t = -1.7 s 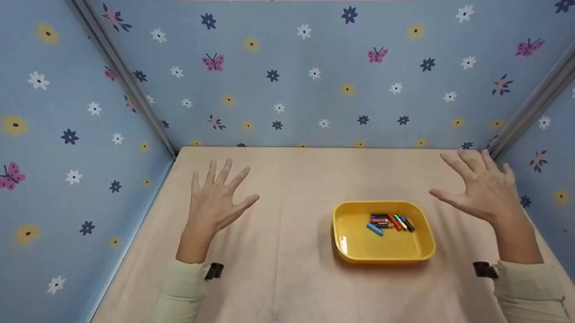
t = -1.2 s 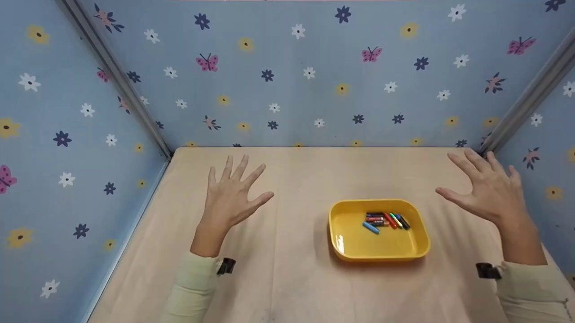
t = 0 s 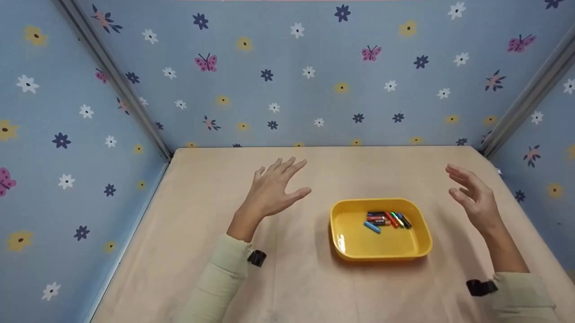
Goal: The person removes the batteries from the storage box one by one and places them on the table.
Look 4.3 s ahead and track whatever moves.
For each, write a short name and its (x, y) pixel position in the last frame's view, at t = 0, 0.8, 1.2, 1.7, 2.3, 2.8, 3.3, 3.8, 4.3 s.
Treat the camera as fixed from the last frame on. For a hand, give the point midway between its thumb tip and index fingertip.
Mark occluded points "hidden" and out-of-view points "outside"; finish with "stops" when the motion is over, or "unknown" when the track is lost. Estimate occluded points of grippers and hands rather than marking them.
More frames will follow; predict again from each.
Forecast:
left hand: (300, 171) (325, 175) (343, 183) (359, 196) (364, 206) (367, 209) (370, 211) stops
right hand: (442, 173) (427, 195) (422, 201) (416, 208) (410, 213) stops

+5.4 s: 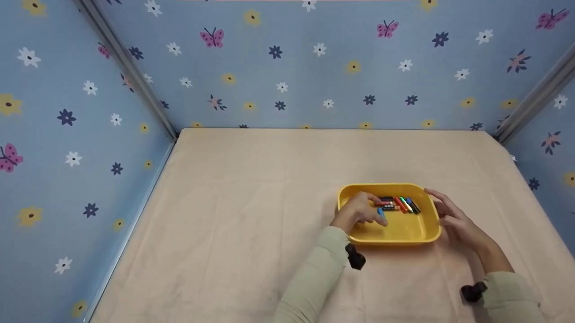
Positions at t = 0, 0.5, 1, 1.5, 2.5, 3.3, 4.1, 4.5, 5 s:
light blue battery: (381, 214) (382, 214) (382, 214) (381, 214) (381, 214) (380, 212) (387, 199) (379, 192) (349, 190)
left hand: (378, 210) (378, 212) (378, 214) (377, 217) (376, 215) (377, 213) (382, 198) (373, 189) (343, 188)

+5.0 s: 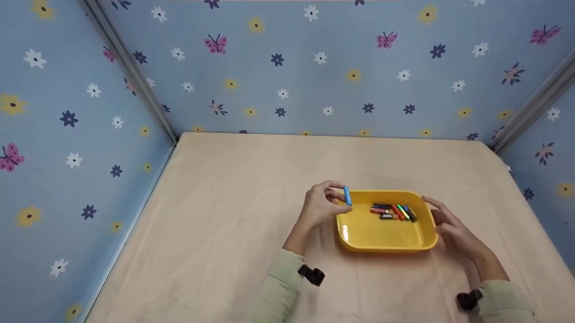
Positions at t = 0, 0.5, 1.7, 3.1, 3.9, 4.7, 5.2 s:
light blue battery: (348, 196) (322, 192) (309, 210) (309, 215) stops
left hand: (342, 194) (317, 190) (303, 209) (302, 203) (332, 199) (368, 199) (376, 199)

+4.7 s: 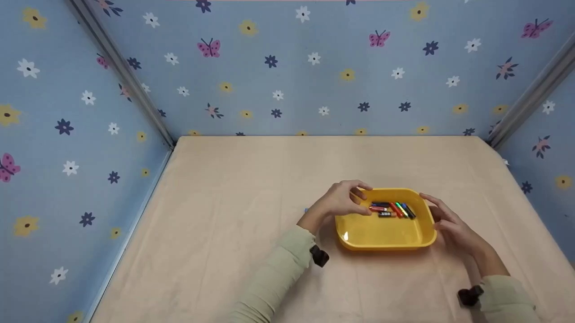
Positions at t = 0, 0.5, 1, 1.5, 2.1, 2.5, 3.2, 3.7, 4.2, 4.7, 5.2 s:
red battery with white tip: (377, 209) (377, 209) (377, 209) (377, 209) (379, 214) (380, 215) (379, 216) (377, 217) (379, 213) (385, 200) (384, 197)
black and copper battery: (387, 214) (387, 214) (387, 214) (387, 214) (388, 220) (390, 226) stops
left hand: (365, 197) (373, 197) (374, 205) (372, 205) (372, 210) (375, 213) (372, 215) (371, 215) (374, 212) (381, 199) (379, 196)

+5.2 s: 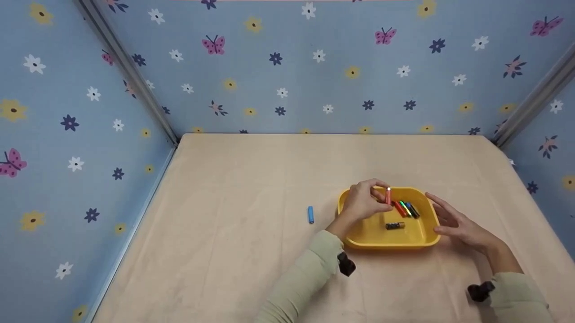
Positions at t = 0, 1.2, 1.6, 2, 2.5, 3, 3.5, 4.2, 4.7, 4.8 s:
red battery with white tip: (388, 196) (332, 194) (317, 195) (307, 198) (305, 207) (305, 213) stops
left hand: (384, 194) (328, 192) (313, 192) (304, 196) (301, 205) (300, 210) (302, 210) (300, 211) (313, 206) (315, 205)

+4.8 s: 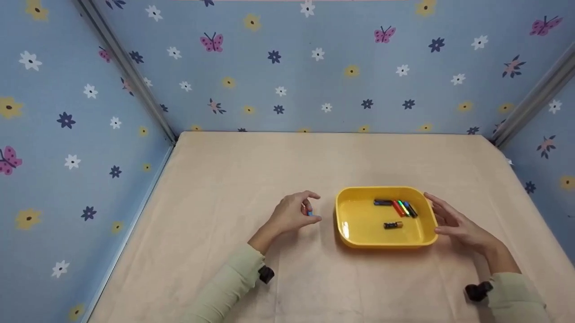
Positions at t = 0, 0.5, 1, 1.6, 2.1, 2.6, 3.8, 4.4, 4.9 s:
black and copper battery: (393, 225) (393, 225) (393, 225) (393, 225) (393, 225) (394, 225) (406, 242) stops
left hand: (313, 203) (330, 203) (353, 207) (369, 214) (380, 213) (384, 214) (396, 232) stops

